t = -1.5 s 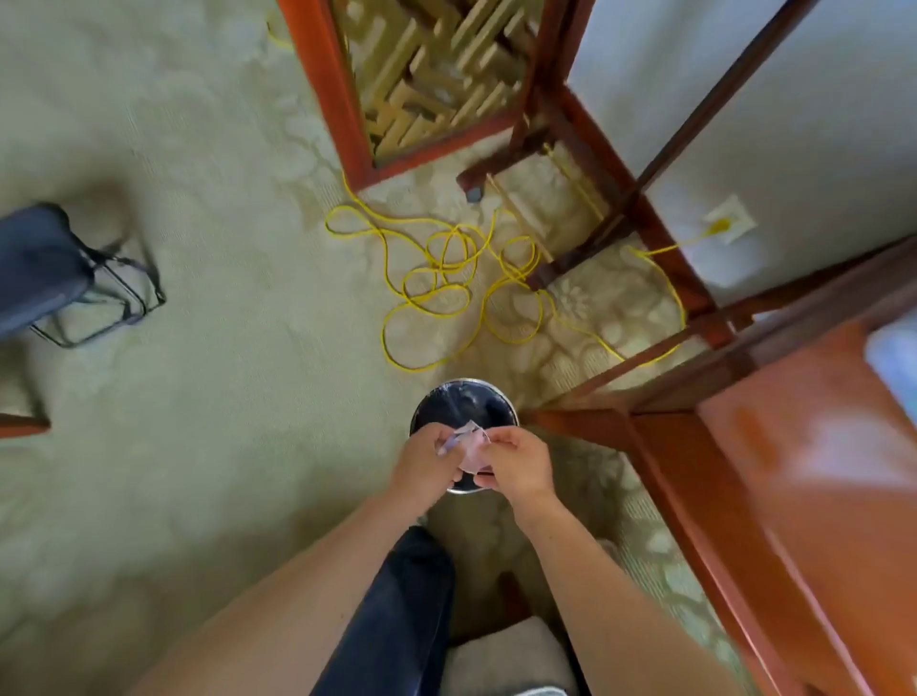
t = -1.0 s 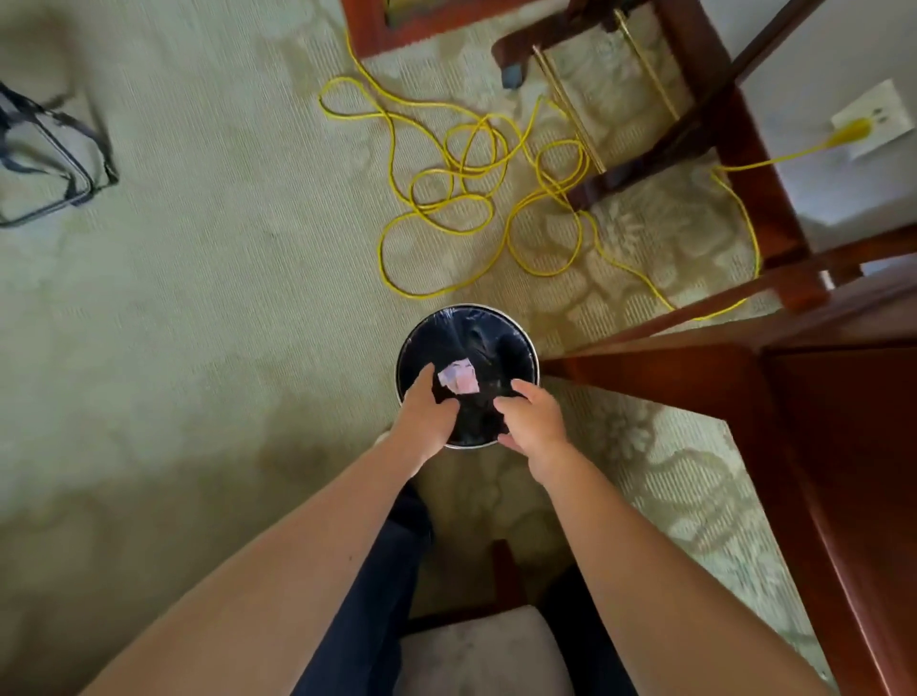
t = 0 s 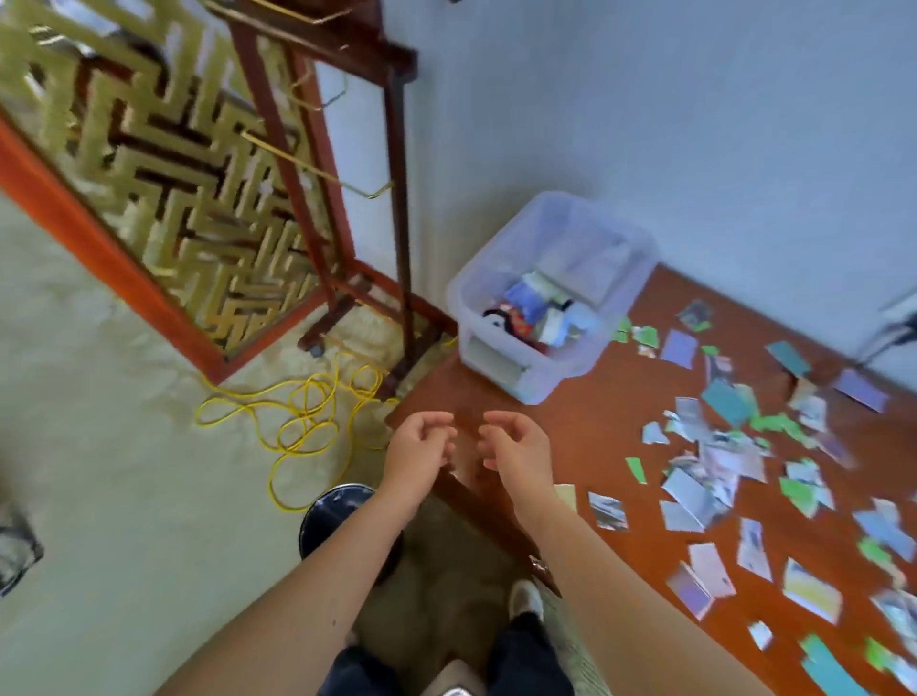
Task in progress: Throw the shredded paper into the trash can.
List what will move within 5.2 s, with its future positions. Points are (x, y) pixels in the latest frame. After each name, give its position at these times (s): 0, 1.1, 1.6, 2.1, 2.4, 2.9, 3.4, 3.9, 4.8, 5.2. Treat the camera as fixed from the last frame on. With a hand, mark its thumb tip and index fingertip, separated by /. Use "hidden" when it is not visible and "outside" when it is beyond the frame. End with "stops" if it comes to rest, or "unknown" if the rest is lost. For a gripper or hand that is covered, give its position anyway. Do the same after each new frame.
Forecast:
pale yellow paper scrap: (566, 497) (560, 506) (607, 487) (654, 474) (668, 464) (683, 464) (523, 442) (345, 471) (336, 537) (350, 536)
bunch of grey printed paper scraps: (608, 511) (595, 514) (645, 498) (662, 488) (680, 483) (686, 471) (537, 444) (381, 466) (364, 530) (365, 539)
left hand: (444, 430)/(452, 419) (577, 513)/(574, 486) (612, 479)/(625, 473) (660, 466)/(665, 457) (676, 464)/(681, 456) (690, 430)/(692, 436) (529, 426)/(530, 422) (341, 451)/(340, 447) (322, 521)/(317, 514) (327, 533)/(312, 527)
right hand: (486, 429)/(482, 418) (606, 528)/(611, 497) (651, 497)/(655, 494) (690, 506)/(693, 493) (704, 504)/(703, 495) (727, 466)/(739, 458) (562, 443)/(566, 427) (375, 457)/(370, 449) (350, 517)/(341, 511) (365, 537)/(368, 515)

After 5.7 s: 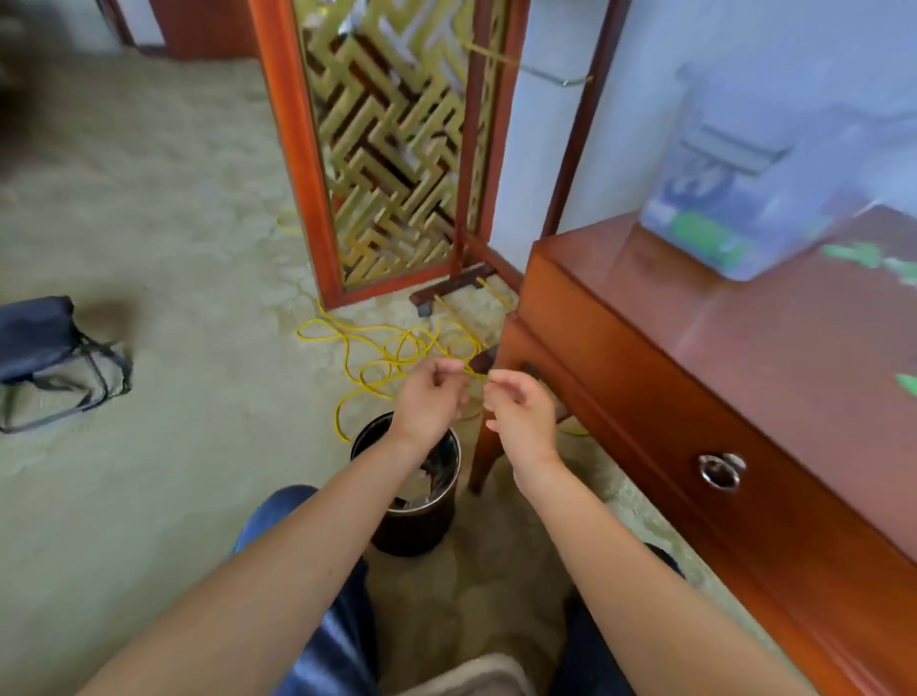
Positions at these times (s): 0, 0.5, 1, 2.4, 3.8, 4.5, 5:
bunch of white and lilac paper scraps: outside outside hidden outside outside (636, 283) (438, 355)
left hand: (456, 377)/(462, 367) (700, 320)/(717, 303) outside outside outside (591, 264)/(596, 259) (419, 349)/(423, 348)
right hand: (489, 392)/(484, 376) (768, 348)/(766, 320) outside outside outside (628, 265)/(610, 291) (435, 345)/(433, 364)

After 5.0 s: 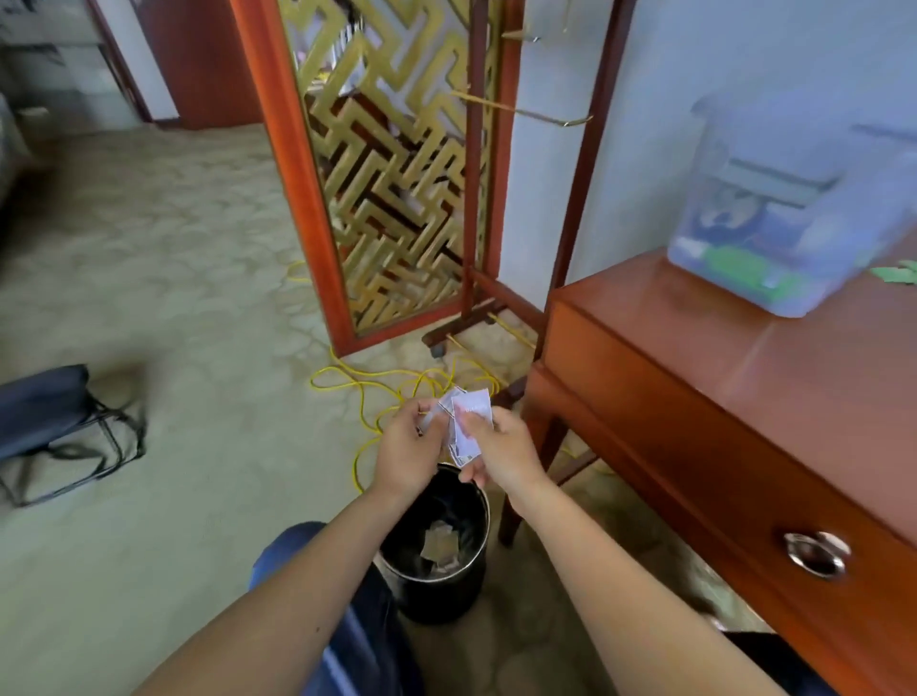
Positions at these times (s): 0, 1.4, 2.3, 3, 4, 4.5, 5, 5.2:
bunch of white and lilac paper scraps: (461, 420) (434, 531) hidden hidden hidden hidden hidden hidden
bunch of small green paper scraps: (916, 275) (916, 275) (916, 275) (916, 275) (916, 275) outside outside outside
left hand: (440, 412)/(444, 410) (454, 430)/(460, 421) (867, 306)/(886, 295) outside outside outside outside outside
right hand: (457, 408)/(456, 428) (472, 432)/(465, 420) outside outside (908, 280)/(907, 285) outside outside outside

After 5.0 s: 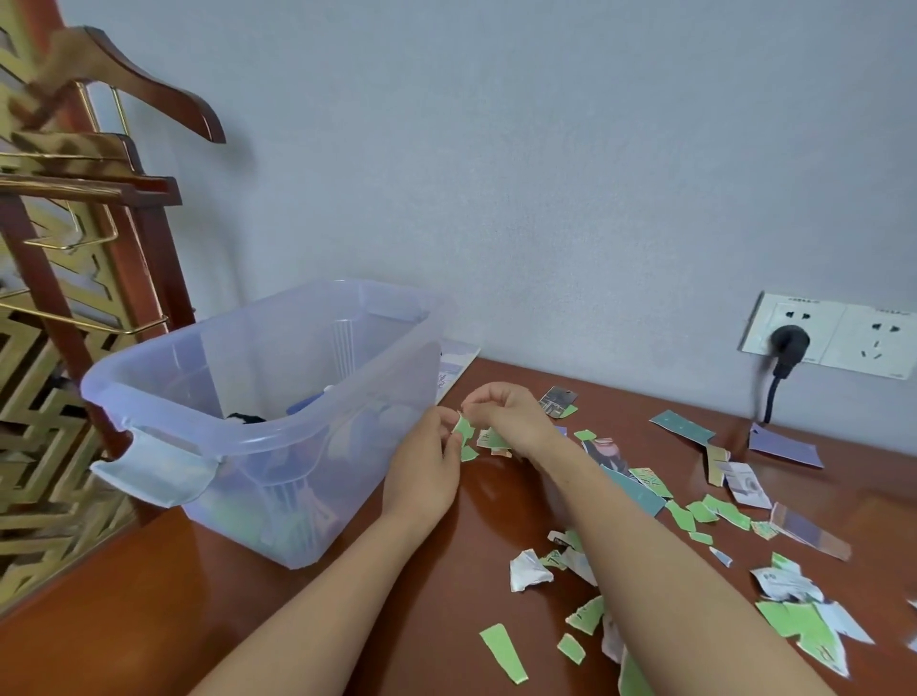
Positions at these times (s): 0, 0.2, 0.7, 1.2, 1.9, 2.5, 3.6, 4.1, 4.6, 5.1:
bunch of small green paper scraps: (463, 429) (452, 417) (448, 424) (454, 435) (463, 450) (447, 427) hidden hidden (457, 450) (447, 444)
bunch of green and white paper scraps: (493, 439) (493, 439) (493, 439) (493, 439) (489, 462) (490, 435) (479, 485) stops
left hand: (456, 432)/(459, 420) (442, 419)/(443, 424) (437, 427)/(450, 412) (456, 427)/(446, 456) (468, 441)/(459, 440) (435, 430)/(436, 429) (443, 436)/(444, 423) (438, 462)/(416, 452) (448, 460)/(432, 464) (432, 450)/(427, 483)
right hand: (469, 410)/(462, 412) (457, 429)/(458, 423) (461, 436)/(464, 437) (490, 415)/(497, 416) (486, 448)/(497, 454) (492, 428)/(486, 425) (499, 418)/(509, 423) (488, 463)/(491, 473) (466, 493)/(491, 472) (468, 498)/(491, 489)

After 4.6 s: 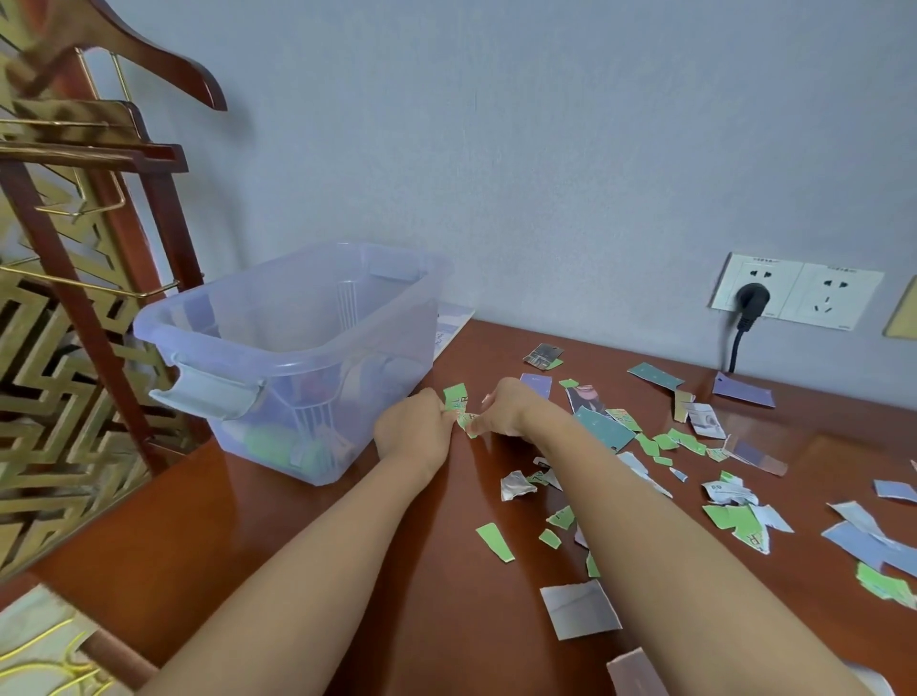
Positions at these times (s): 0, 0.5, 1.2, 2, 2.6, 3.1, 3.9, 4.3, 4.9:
bunch of small green paper scraps: (454, 396) (447, 387) (483, 391) (482, 399) (481, 399) (481, 398) hidden hidden hidden
bunch of green and white paper scraps: (468, 423) (470, 423) (552, 394) (554, 374) (555, 363) (556, 364) hidden hidden outside
purple paper piece: (536, 385) (536, 385) (536, 385) (526, 388) (532, 381) (532, 381) (430, 420) (133, 570) outside
left hand: (447, 402)/(433, 406) (433, 390)/(430, 417) (478, 383)/(478, 383) (492, 389)/(487, 381) (496, 392)/(484, 396) (490, 378)/(478, 386) (391, 422)/(383, 453) (64, 590)/(83, 606) outside
right hand: (463, 431)/(485, 415) (464, 434)/(485, 428) (549, 383)/(550, 379) (528, 389)/(549, 381) (535, 389)/(539, 396) (533, 386)/(539, 391) (431, 426)/(454, 431) (101, 601)/(95, 623) outside

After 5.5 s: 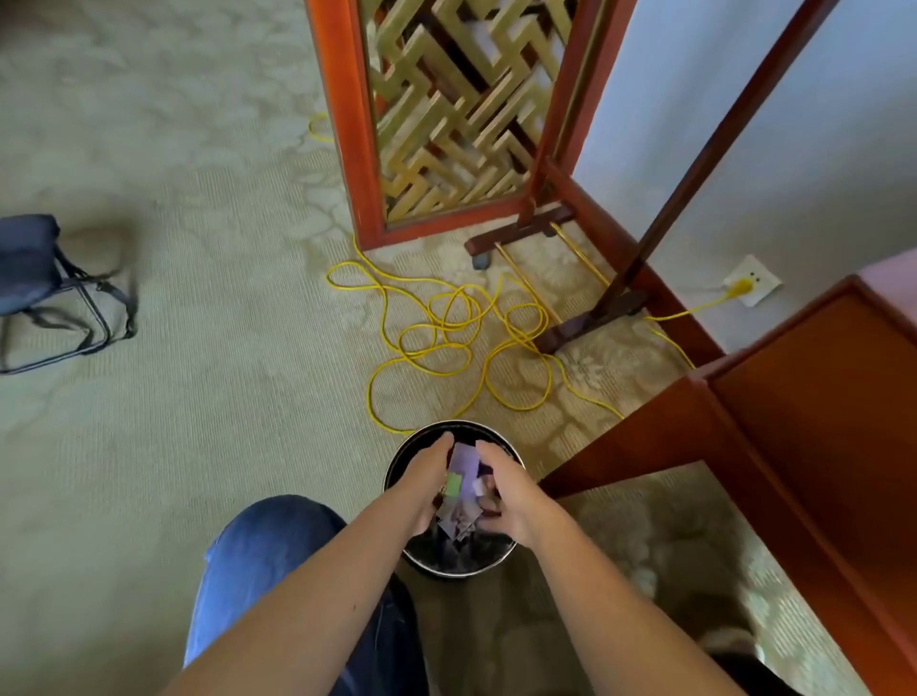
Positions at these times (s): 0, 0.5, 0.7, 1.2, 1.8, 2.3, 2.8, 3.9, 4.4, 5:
bunch of small green paper scraps: (453, 485) (452, 508) (452, 508) (452, 508) hidden hidden hidden hidden hidden hidden
bunch of green and white paper scraps: (487, 484) (452, 511) (452, 511) (452, 511) hidden hidden hidden hidden hidden hidden
purple paper piece: (464, 466) (470, 515) (470, 515) (470, 515) hidden hidden hidden hidden hidden hidden
left hand: (457, 433)/(467, 452) (444, 435)/(442, 448) (470, 430)/(484, 440) (445, 418)/(464, 425) (801, 482)/(859, 460) unknown
right hand: (472, 445)/(472, 459) (498, 466)/(484, 468) (507, 478)/(490, 460) (493, 456)/(485, 434) outside unknown

